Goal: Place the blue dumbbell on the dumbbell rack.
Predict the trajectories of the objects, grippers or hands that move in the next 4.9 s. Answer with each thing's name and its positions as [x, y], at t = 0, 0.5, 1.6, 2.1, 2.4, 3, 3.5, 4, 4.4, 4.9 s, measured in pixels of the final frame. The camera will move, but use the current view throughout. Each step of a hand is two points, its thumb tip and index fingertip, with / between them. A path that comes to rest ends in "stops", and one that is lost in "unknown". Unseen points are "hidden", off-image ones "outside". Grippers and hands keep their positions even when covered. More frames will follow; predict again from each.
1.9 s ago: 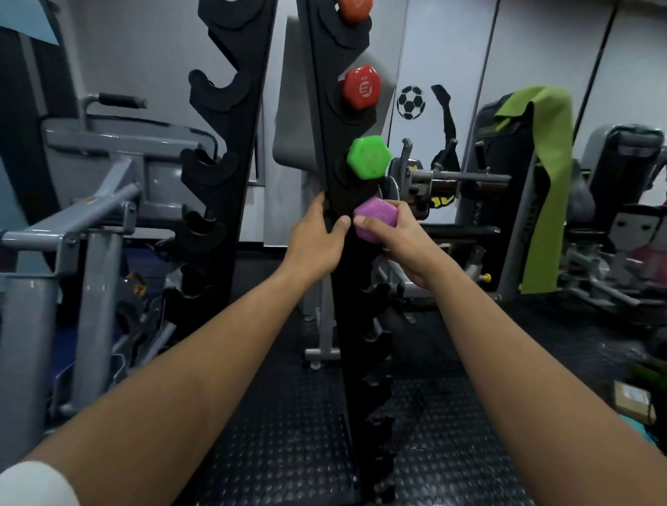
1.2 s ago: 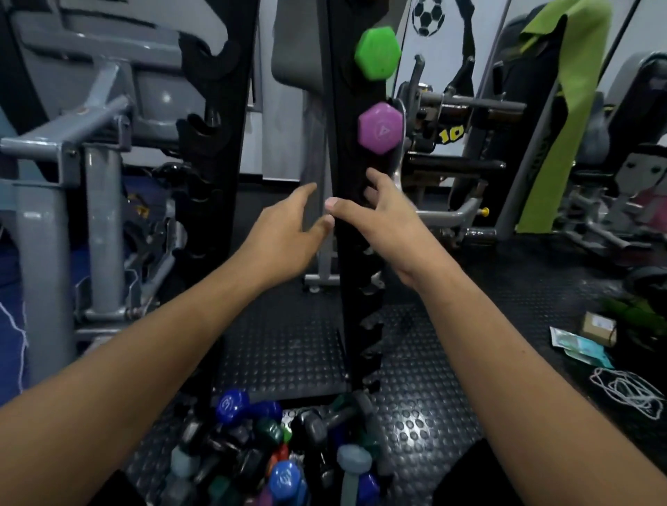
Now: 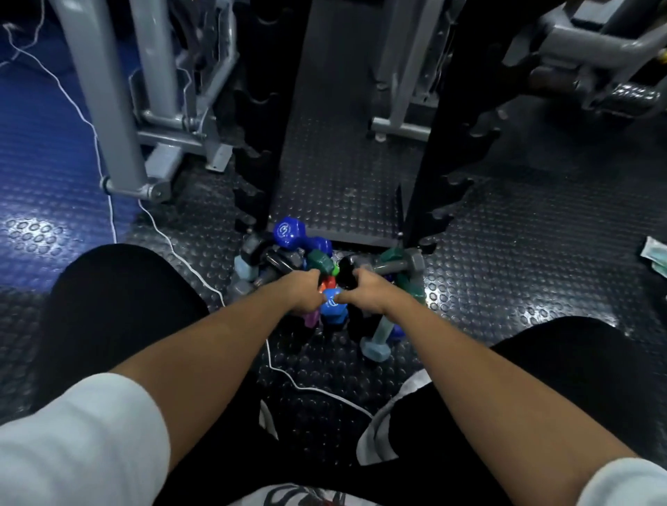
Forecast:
blue dumbbell: [332, 308] [328, 300] [353, 267] [378, 198] [430, 88] outside outside outside outside outside
left hand: [327, 297]/[316, 284] [316, 304]/[314, 289] [333, 236]/[331, 262] [341, 163]/[351, 183] [378, 41]/[391, 73] outside outside outside outside outside
right hand: [333, 298]/[353, 277] [329, 317]/[337, 295] [359, 284]/[359, 251] [395, 227]/[408, 185] [472, 111]/[461, 55] unknown

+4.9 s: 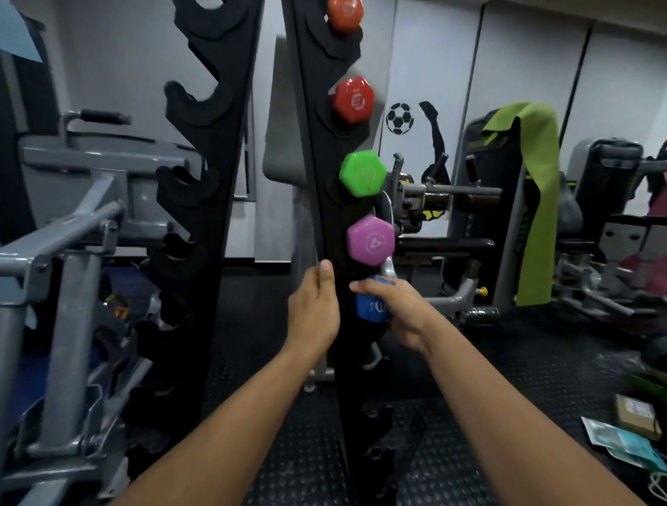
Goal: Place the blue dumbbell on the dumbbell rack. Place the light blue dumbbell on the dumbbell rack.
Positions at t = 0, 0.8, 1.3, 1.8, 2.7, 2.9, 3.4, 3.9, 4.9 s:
left hand: [324, 262]/[331, 272] [336, 323]/[318, 311] [308, 482]/[291, 449] outside outside outside outside outside [326, 461]/[351, 405]
right hand: [350, 290]/[352, 288] [342, 332]/[365, 316] [300, 493]/[340, 432] outside outside outside outside outside outside

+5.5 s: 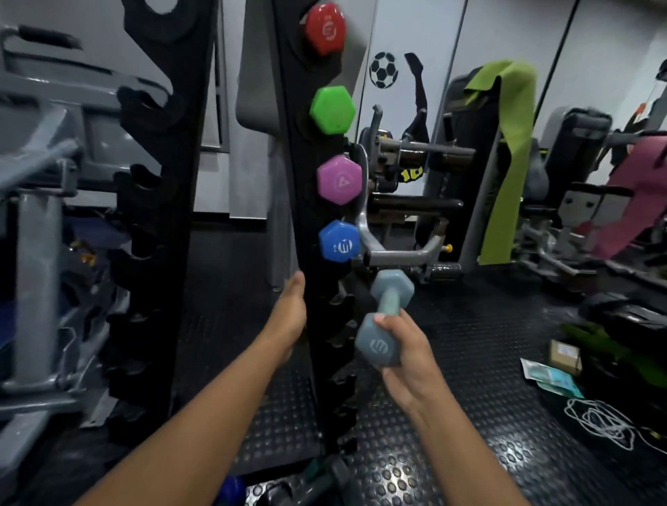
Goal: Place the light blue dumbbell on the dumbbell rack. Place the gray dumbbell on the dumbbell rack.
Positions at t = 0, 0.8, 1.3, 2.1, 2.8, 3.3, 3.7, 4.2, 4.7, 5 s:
light blue dumbbell: [386, 315] [338, 305] stops
gray dumbbell: [315, 487] [315, 487] [315, 487] [315, 487] [315, 487] [315, 487] [310, 491] [311, 496] [312, 472] [328, 424]
left hand: [301, 267]/[303, 275] [295, 258]/[305, 257] [300, 260]/[304, 255] [287, 345]/[289, 340] [262, 450]/[263, 444] [273, 475]/[270, 477] [282, 485]/[276, 489] [283, 487]/[283, 493] [284, 439]/[275, 454] [287, 362]/[292, 373]
right hand: [373, 318]/[371, 303] [326, 295]/[324, 292] [322, 294]/[321, 293] [324, 361]/[349, 326] [309, 464]/[332, 426] [323, 471]/[342, 458] [329, 457]/[327, 463] [322, 459]/[323, 467] [323, 455]/[331, 464] [348, 405]/[329, 431]

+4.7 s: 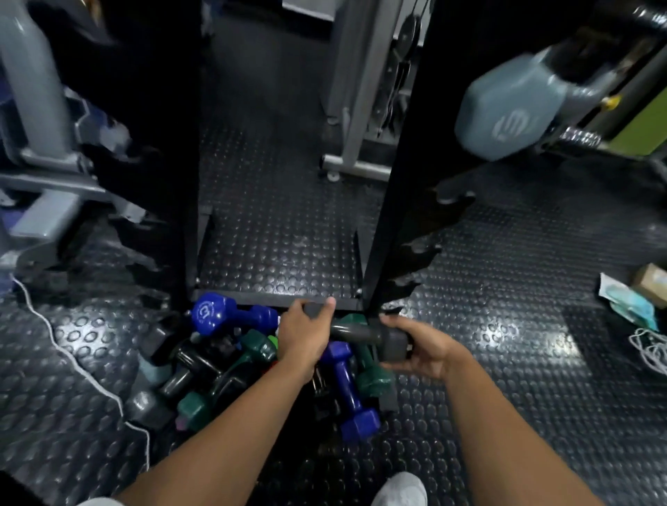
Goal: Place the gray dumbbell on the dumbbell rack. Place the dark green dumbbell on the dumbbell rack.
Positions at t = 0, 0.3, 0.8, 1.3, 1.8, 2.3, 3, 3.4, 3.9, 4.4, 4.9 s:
gray dumbbell: [356, 332] [410, 305] [543, 326] [583, 228] [483, 200] [490, 199] [454, 210] [462, 200] stops
left hand: [332, 294]/[318, 304] [372, 203]/[368, 222] [458, 156]/[453, 180] [426, 127]/[411, 122] [430, 114]/[420, 113] [428, 114]/[419, 115] [428, 129]/[424, 117] [416, 168]/[414, 150] [376, 205]/[374, 189] [346, 283]/[347, 264] [327, 306]/[324, 297]
right hand: [378, 325]/[379, 331] [460, 292]/[410, 313] [607, 401]/[479, 301] [589, 239]/[562, 232] [502, 174]/[464, 166] [495, 173]/[468, 161] [442, 181]/[436, 172] [457, 186]/[466, 165] [492, 242]/[487, 223] [447, 305]/[449, 297] [398, 342]/[407, 338]

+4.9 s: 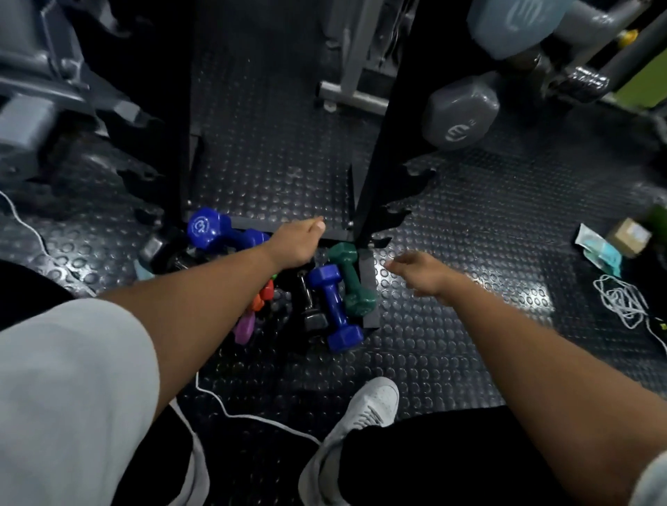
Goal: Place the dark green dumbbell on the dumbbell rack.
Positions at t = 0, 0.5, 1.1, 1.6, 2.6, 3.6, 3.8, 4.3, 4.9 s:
dark green dumbbell: [352, 280] [349, 276] [349, 279] [370, 271] [468, 227] [429, 178] [429, 178] [418, 180] [422, 176]
left hand: [321, 223]/[318, 218] [313, 240]/[309, 235] [334, 232]/[332, 230] [347, 233]/[337, 230] [397, 156]/[406, 159] [403, 96]/[397, 107] [404, 98]/[397, 110] [394, 123]/[387, 118] [360, 223]/[351, 215]
right hand: [386, 261]/[394, 261] [340, 274]/[351, 287] [348, 283]/[345, 289] [369, 278]/[371, 281] [477, 225]/[466, 218] [430, 140]/[418, 147] [427, 141]/[416, 148] [431, 143]/[416, 151] [422, 217]/[424, 211]

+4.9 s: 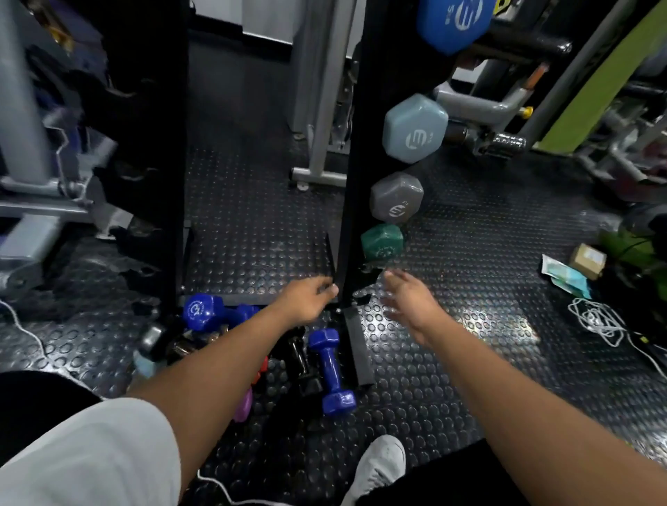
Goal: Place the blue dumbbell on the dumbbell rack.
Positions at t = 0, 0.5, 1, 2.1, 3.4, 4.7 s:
dark blue dumbbell: [330, 371] [330, 371] [331, 369] [337, 361] [393, 273] [371, 279]
left hand: [337, 287]/[329, 280] [333, 339]/[328, 320] [334, 339]/[327, 323] [347, 324]/[339, 319] [348, 223]/[357, 229] [348, 221]/[350, 224]
right hand: [386, 276]/[389, 270] [344, 370]/[344, 373] [332, 373]/[329, 377] [332, 353]/[333, 375] [396, 270]/[385, 275] [394, 260]/[377, 270]

